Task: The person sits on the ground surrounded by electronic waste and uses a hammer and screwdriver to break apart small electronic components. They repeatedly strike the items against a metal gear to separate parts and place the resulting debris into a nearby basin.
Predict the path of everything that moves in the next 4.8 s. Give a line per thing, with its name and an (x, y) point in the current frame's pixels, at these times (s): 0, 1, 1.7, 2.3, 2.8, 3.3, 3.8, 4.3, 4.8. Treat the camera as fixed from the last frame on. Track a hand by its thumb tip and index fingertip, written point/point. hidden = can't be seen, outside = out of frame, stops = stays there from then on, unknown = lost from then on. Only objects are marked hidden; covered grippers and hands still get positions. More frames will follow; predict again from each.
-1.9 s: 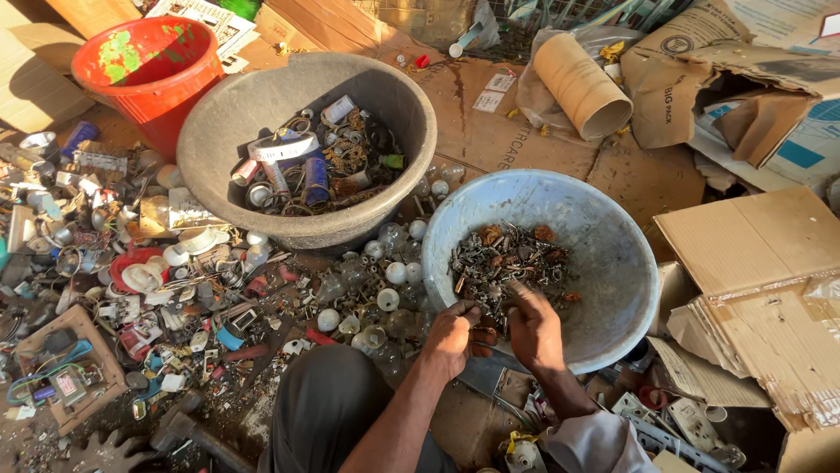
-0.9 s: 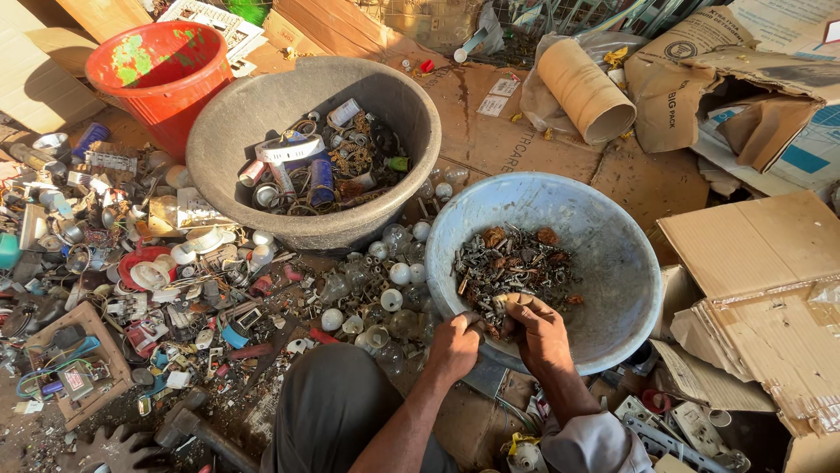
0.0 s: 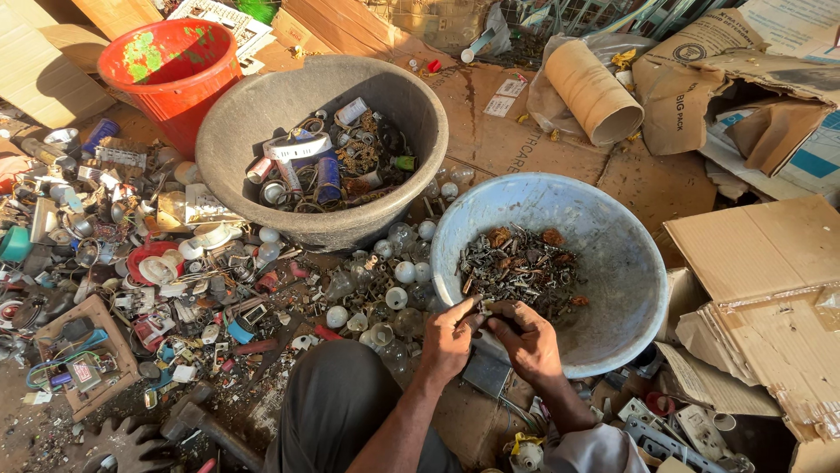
steel hammer with dark handle: (214, 432) (214, 432) (214, 432) (214, 432) (238, 438) (224, 432) outside outside outside
small white and metal electrical component: (480, 311) (483, 323) (486, 319) (308, 375) outside outside hidden hidden hidden
left hand: (473, 318)/(478, 297) (476, 329)/(482, 315) (470, 323)/(477, 305) (289, 399)/(291, 385) outside outside outside stops
right hand: (492, 323)/(489, 308) (493, 329)/(493, 327) (500, 315)/(508, 293) (329, 373)/(318, 351) (249, 452)/(255, 417) (240, 436)/(255, 441) outside/(170, 453) outside/(186, 450) outside/(145, 457)

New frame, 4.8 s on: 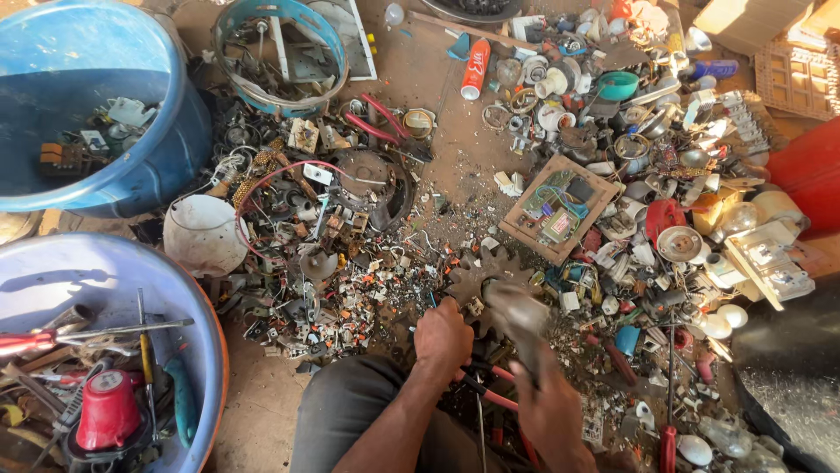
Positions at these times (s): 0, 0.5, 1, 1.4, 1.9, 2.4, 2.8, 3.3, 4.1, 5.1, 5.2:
steel hammer with dark handle: (526, 342) (522, 337) (617, 389) (608, 359) (569, 337) (526, 380) (511, 420) (535, 451) (535, 451) (532, 399) (542, 398)
small white and metal electrical component: hidden hidden (473, 302) (474, 300) (476, 301) (482, 324) (519, 384) (533, 449) (532, 447) (468, 320) (472, 316)
left hand: (458, 323)/(456, 317) (458, 320)/(452, 312) (458, 318)/(453, 313) (458, 317)/(456, 314) (461, 314)/(453, 311) (485, 321)/(493, 329) (499, 397)/(505, 406) (524, 468)/(529, 459) (520, 445)/(525, 442) (463, 323)/(463, 327) (462, 321)/(461, 325)
right hand: (520, 365)/(539, 336) (512, 358)/(533, 324) (559, 382)/(567, 355) (580, 384)/(614, 353) (555, 367)/(559, 347) (510, 394)/(510, 388) (512, 408)/(525, 384) (541, 453)/(536, 430) (543, 451)/(529, 430) (516, 403)/(521, 403) (528, 409)/(528, 404)

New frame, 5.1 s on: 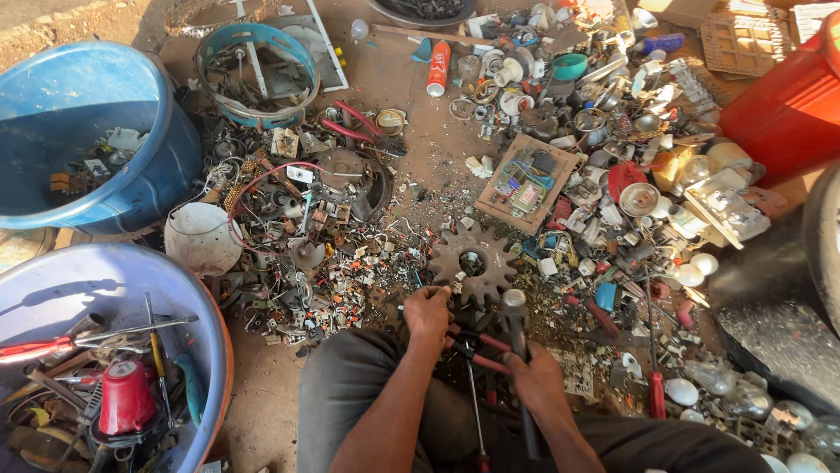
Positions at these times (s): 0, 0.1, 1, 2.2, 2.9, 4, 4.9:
steel hammer with dark handle: (520, 349) (526, 344) (491, 295) (503, 320) (499, 328) (499, 328) (515, 323)
small white and metal electrical component: (453, 285) (456, 281) (454, 284) (407, 268) (432, 257) (475, 271) (457, 275)
left hand: (448, 288)/(450, 293) (447, 286)/(448, 291) (445, 285)/(448, 288) (400, 263)/(404, 265) (421, 258)/(424, 259) (459, 279)/(463, 269) (448, 284)/(438, 272)
right hand: (507, 357)/(512, 358) (515, 357)/(517, 354) (492, 306)/(501, 303) (492, 331)/(513, 324) (463, 244)/(455, 238) (800, 472)/(822, 460) (506, 343)/(511, 340)

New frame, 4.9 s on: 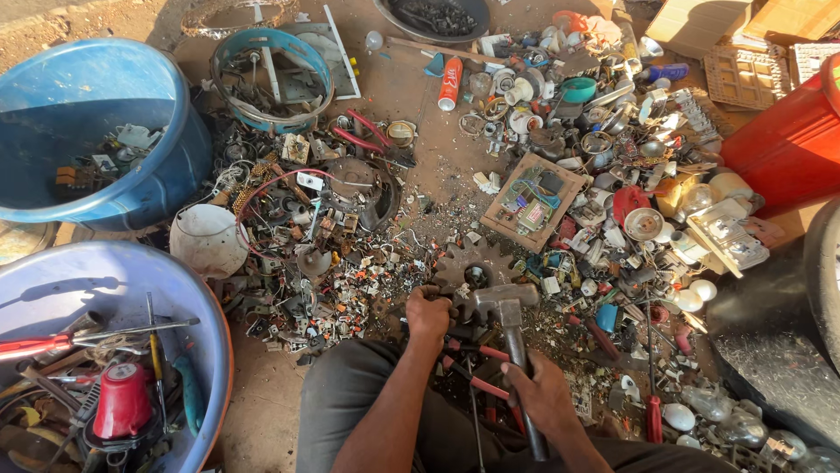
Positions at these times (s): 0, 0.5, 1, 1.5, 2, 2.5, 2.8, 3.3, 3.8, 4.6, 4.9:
steel hammer with dark handle: (516, 347) (488, 328) (500, 320) (494, 323) (494, 324) (501, 330) (502, 326) (511, 342) (505, 347) (501, 356) (501, 356)
small white and metal electrical component: (458, 294) (450, 301) hidden hidden hidden hidden hidden (467, 294) (468, 284) (442, 287) (453, 288)
left hand: (448, 303)/(439, 290) (447, 302)/(441, 291) (449, 304)/(441, 293) (448, 303)/(441, 293) (448, 303)/(450, 305) (448, 300)/(451, 304) (441, 297)/(439, 300) (459, 292)/(459, 283) (458, 282)/(461, 278) (447, 288)/(438, 281) (451, 290)/(446, 281)
right hand: (506, 367)/(511, 365) (491, 347)/(502, 321) (492, 342)/(503, 318) (490, 345)/(502, 315) (490, 343)/(499, 318) (495, 352)/(507, 321) (499, 346)/(501, 326) (500, 348)/(499, 351) (487, 358)/(492, 358) (706, 425)/(713, 416) unknown

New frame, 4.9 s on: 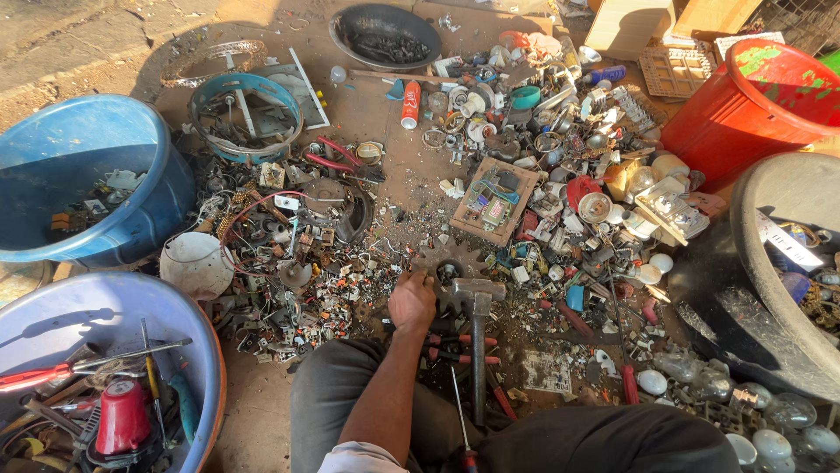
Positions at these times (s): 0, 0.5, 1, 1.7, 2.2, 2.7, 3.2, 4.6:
steel hammer with dark handle: (479, 335) (479, 335) (479, 335) (479, 335) (489, 327) (469, 304) (470, 293) (485, 314)
small white and metal electrical component: (429, 279) (487, 333) (494, 344) (466, 304) (430, 285) (434, 289) (434, 284) (437, 273)
left hand: (428, 280)/(423, 273) (478, 327)/(481, 328) (490, 343)/(488, 338) (461, 299)/(466, 302) (427, 282)/(421, 283) (429, 278)/(425, 279) (426, 283)/(428, 284) (430, 272)/(431, 272)

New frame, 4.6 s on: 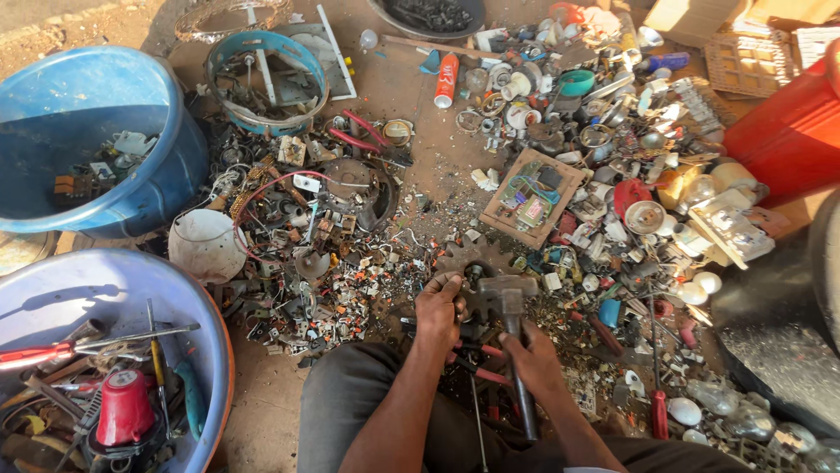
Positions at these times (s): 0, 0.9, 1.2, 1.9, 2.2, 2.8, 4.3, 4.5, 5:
steel hammer with dark handle: (514, 335) (513, 342) (515, 347) (518, 371) (518, 371) (518, 371) (513, 334) (513, 336) (510, 312)
small white and metal electrical component: (463, 280) (465, 285) (466, 285) (476, 383) (502, 421) outside (448, 300) (446, 296) (446, 293)
left hand: (457, 278)/(457, 279) (464, 290)/(462, 283) (464, 291)/(461, 287) (468, 370)/(488, 357) (491, 414)/(508, 399) outside/(506, 469) (444, 294)/(443, 298) (447, 294)/(436, 294) (446, 288)/(437, 288)
right hand: (503, 335)/(504, 334) (518, 355)/(508, 349) (521, 356)/(510, 352) unknown

